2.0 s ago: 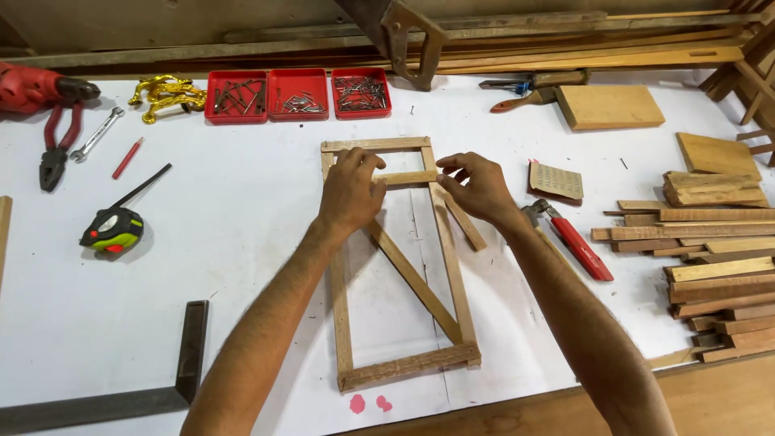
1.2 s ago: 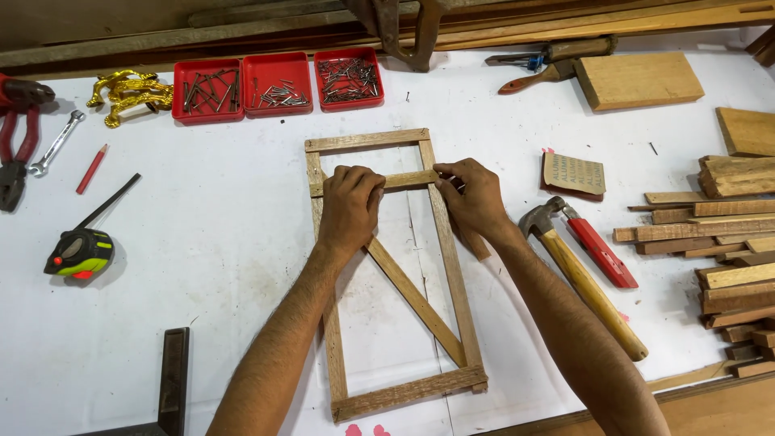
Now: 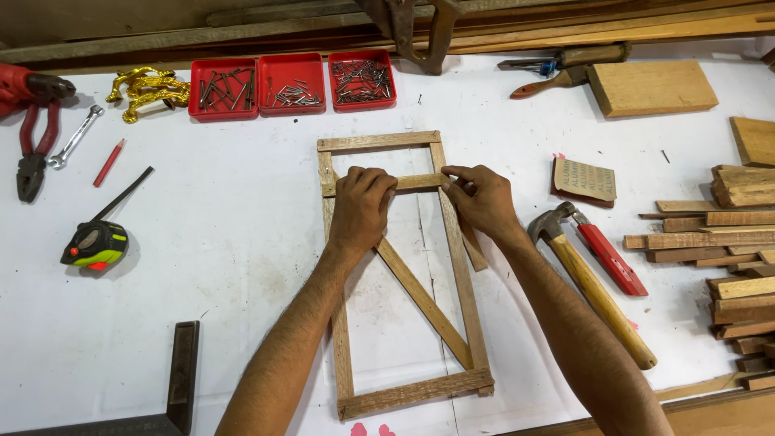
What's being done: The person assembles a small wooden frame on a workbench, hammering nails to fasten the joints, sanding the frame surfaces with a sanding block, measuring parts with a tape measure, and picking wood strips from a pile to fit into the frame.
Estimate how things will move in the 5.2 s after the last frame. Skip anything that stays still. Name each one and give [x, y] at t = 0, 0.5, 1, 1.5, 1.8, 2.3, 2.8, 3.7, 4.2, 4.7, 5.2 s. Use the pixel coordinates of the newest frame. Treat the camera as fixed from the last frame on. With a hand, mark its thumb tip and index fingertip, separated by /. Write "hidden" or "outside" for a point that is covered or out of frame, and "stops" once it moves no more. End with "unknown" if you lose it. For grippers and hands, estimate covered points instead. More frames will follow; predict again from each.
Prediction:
left hand: [393, 191]/[394, 185] [394, 192]/[395, 186] [395, 193]/[395, 188] [395, 199]/[395, 192] [377, 205]/[374, 189] [332, 159]/[325, 149] [343, 102]/[340, 96] [359, 87]/[369, 72] [375, 81]/[372, 77] [364, 92]/[365, 86] [362, 89]/[365, 81]
right hand: [444, 187]/[443, 171] [445, 189]/[444, 175] [446, 188]/[444, 174] [447, 190]/[446, 175] [474, 195]/[479, 165] [464, 173]/[474, 126] [413, 87]/[419, 66] [401, 83]/[401, 77] [405, 103]/[403, 101] [402, 113]/[399, 111] [427, 115]/[428, 115]

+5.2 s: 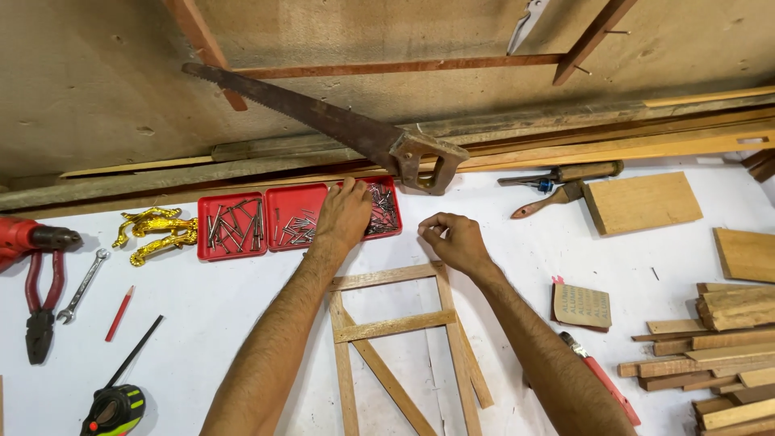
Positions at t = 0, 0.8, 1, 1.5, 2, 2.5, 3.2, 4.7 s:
claw hammer with wooden handle: [567, 340] [567, 340] [567, 340] [567, 340] [560, 359] [544, 347] [507, 328] [498, 335]
short wooden crosspiece: [395, 326] [395, 326] [395, 326] [395, 326] [395, 326] [395, 326] [395, 326] [363, 330]
small metal nail: hidden [397, 245] [414, 282] [528, 384] [502, 330] [401, 334] [430, 303] [432, 313]
left hand: [356, 209]/[359, 201] [389, 247]/[395, 244] [403, 285]/[410, 280] [520, 393]/[531, 384] [503, 332]/[502, 327] [401, 339]/[400, 328] [430, 303]/[427, 298] [433, 312]/[430, 309]
right hand: [422, 233]/[423, 230] [442, 259]/[444, 255] [459, 293]/[460, 284] [565, 415]/[563, 390] [560, 395]/[577, 373] [527, 385]/[549, 368] [480, 350]/[490, 327] [476, 355]/[480, 339]

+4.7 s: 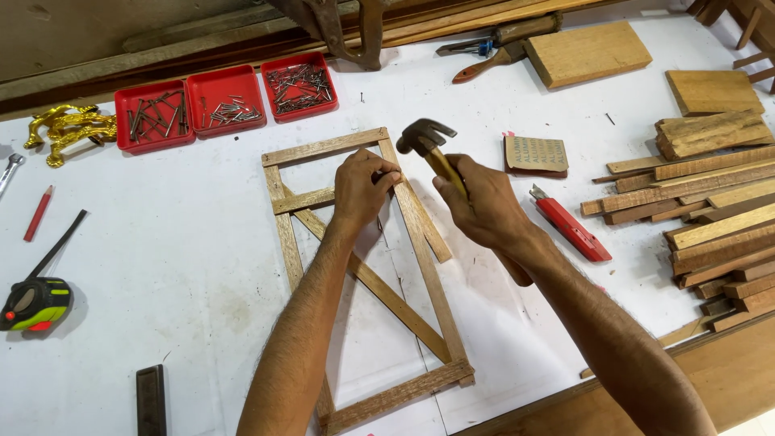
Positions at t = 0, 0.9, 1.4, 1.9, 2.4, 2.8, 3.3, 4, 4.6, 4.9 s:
claw hammer with wooden handle: [466, 200] [461, 198] [468, 177] [471, 182] [461, 198] [459, 211] [461, 211] [488, 213] [483, 217] [483, 217]
left hand: [399, 175]/[396, 173] [384, 185]/[381, 164] [388, 187]/[384, 164] [389, 186]/[382, 165] [390, 187]/[382, 168] [390, 189]/[382, 167] [391, 190]/[383, 168] [390, 192]/[383, 173] [385, 188]/[387, 174] [384, 187]/[385, 176]
right hand: [439, 183]/[443, 175] [436, 175]/[439, 165] [441, 162]/[448, 142] [442, 168]/[443, 156] [431, 181]/[436, 185] [426, 196]/[432, 202] [429, 199]/[433, 196] [450, 212]/[461, 186] [433, 246]/[436, 219] [430, 246]/[439, 221]

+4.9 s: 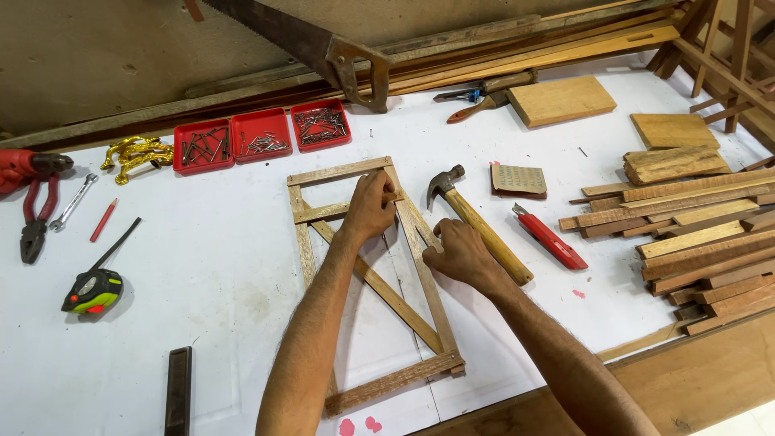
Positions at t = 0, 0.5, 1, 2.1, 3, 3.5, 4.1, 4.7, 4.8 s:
short wood strip: [423, 228] [436, 224] [324, 196] [295, 263] [306, 267] [308, 270] [308, 271] [311, 288] [311, 288]
wooden frame with diagonal brace: [374, 280] [374, 280] [374, 280] [365, 279] [361, 276] [361, 280] [355, 278] stops
left hand: [389, 203]/[390, 192] [386, 198]/[388, 181] [296, 181]/[302, 170] [282, 245]/[277, 228] [293, 251]/[288, 239] [293, 250]/[289, 238] [287, 239]/[288, 228] [296, 227]/[294, 218] [296, 226]/[294, 218]
right hand: [430, 254]/[439, 233] [447, 261]/[460, 253] [348, 248]/[352, 225] [336, 258]/[348, 240] [333, 256]/[344, 243] [332, 258]/[345, 243] [326, 248]/[317, 219] stops

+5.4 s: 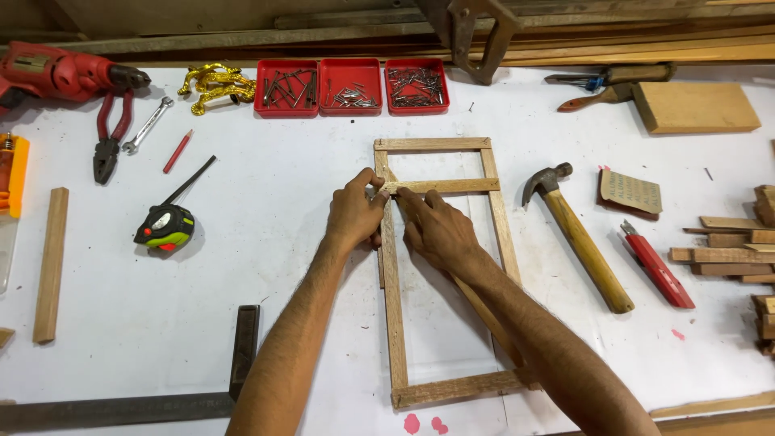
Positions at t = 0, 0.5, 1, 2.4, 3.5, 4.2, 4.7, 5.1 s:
folded piece of sandpaper: [631, 193] [631, 193] [631, 193] [702, 220] [412, 283] [385, 269] stops
wooden frame with diagonal brace: [449, 266] [434, 263] stops
left hand: [387, 192]/[383, 189] [429, 188]/[416, 153] [591, 201]/[604, 169] [695, 140]/[671, 197] [399, 310]/[398, 275] [353, 287]/[370, 260] [349, 296]/[369, 272] [352, 292]/[371, 268]
right hand: [412, 224]/[408, 186] [516, 233]/[521, 195] [650, 227]/[660, 203] outside/[703, 239] [424, 287]/[405, 269] [414, 284]/[376, 274] [411, 295]/[379, 286] [418, 283]/[381, 280]

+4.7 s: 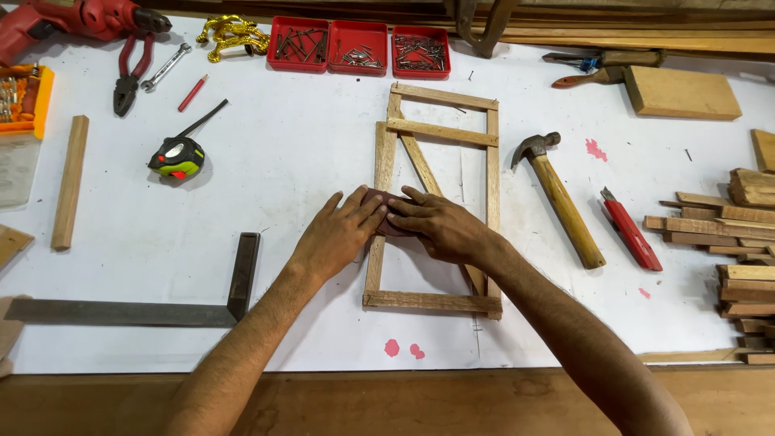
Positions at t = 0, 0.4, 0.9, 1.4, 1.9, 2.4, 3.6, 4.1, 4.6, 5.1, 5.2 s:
folded piece of sandpaper: [390, 212] [391, 208] [395, 178] [394, 202] [393, 164] [396, 199] [394, 187] [392, 186] [394, 161] [423, 205] [443, 205]
left hand: [359, 229]/[379, 208] [361, 225]/[381, 204] [366, 188]/[384, 169] [361, 222]/[382, 198] [365, 185]/[384, 163] [363, 219]/[383, 197] [368, 208]/[382, 188] [372, 211]/[384, 186] [368, 184]/[384, 163] [407, 193]/[404, 187] [434, 173]/[414, 157]
right hand: [417, 230]/[388, 216] [424, 218]/[390, 212] [412, 197]/[397, 174] [412, 227]/[390, 205] [424, 191]/[392, 169] [421, 222]/[393, 204] [416, 210]/[391, 191] [417, 211]/[391, 191] [417, 182]/[390, 164] [445, 208]/[424, 186] [469, 201]/[447, 179]

